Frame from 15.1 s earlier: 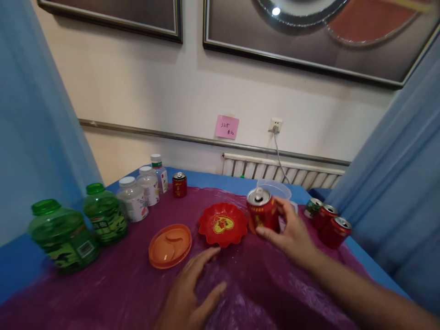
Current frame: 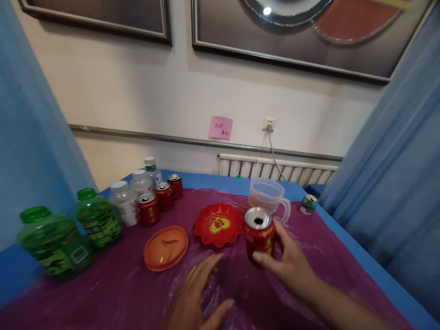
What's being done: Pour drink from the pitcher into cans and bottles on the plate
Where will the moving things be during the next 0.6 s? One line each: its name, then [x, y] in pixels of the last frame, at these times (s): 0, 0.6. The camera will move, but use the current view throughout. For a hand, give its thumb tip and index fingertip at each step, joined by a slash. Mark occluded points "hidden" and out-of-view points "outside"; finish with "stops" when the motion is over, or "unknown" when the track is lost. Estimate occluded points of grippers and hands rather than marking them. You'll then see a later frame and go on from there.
red drink can: [259, 235] [135, 225]
left hand: [226, 302]/[217, 255] [152, 228]/[138, 210]
right hand: [256, 249]/[260, 221] [234, 318]/[231, 283]

